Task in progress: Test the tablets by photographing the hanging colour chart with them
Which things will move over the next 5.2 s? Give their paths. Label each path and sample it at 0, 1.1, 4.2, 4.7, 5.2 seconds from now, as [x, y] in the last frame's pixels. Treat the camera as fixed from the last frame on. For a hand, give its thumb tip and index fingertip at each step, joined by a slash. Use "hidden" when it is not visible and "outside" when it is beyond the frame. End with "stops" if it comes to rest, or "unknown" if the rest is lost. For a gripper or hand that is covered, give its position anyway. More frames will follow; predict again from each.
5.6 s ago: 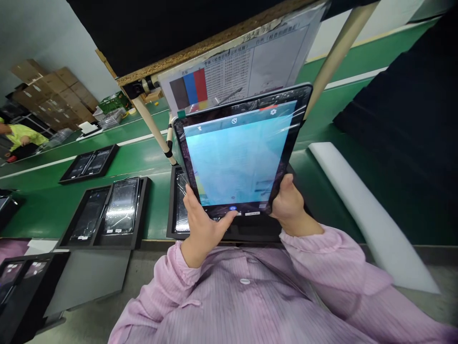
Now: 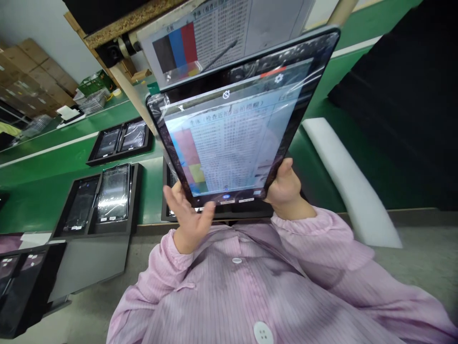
black tablet with film and green tab: [233, 139] [258, 168] [234, 166] [234, 166] hidden
black foam tray holding two tablets: [120, 140] [120, 140] hidden hidden [210, 172]
black tablet with circle mark on film: [107, 142] [107, 142] hidden hidden [145, 181]
left hand: [207, 200]/[166, 183] [229, 175]/[224, 168] unknown

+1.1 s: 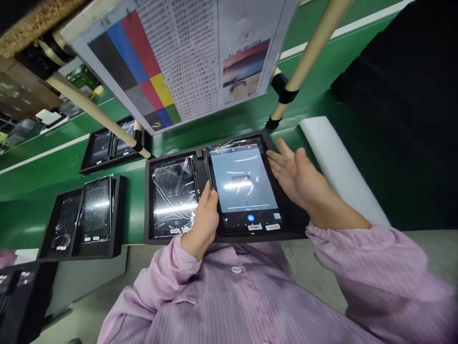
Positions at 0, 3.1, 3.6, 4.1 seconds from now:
black tablet with film and green tab: [243, 186] [217, 183] [217, 183] hidden
black foam tray holding two tablets: [113, 143] hidden hidden [190, 192]
black tablet with circle mark on film: [101, 146] hidden hidden [114, 210]

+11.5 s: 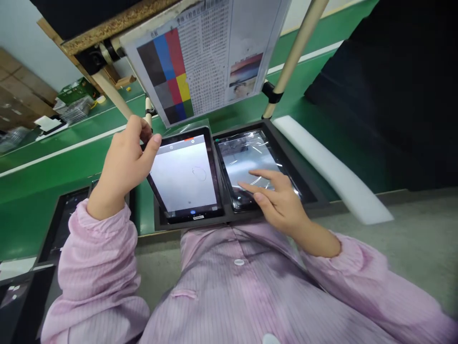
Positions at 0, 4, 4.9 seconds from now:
black tablet with circle mark on film: [184, 177] [232, 153] [229, 152]
left hand: [159, 138]/[153, 134] [215, 209]/[175, 196] [220, 209]/[170, 197]
right hand: [254, 193]/[238, 185] [279, 166]/[244, 164] unknown

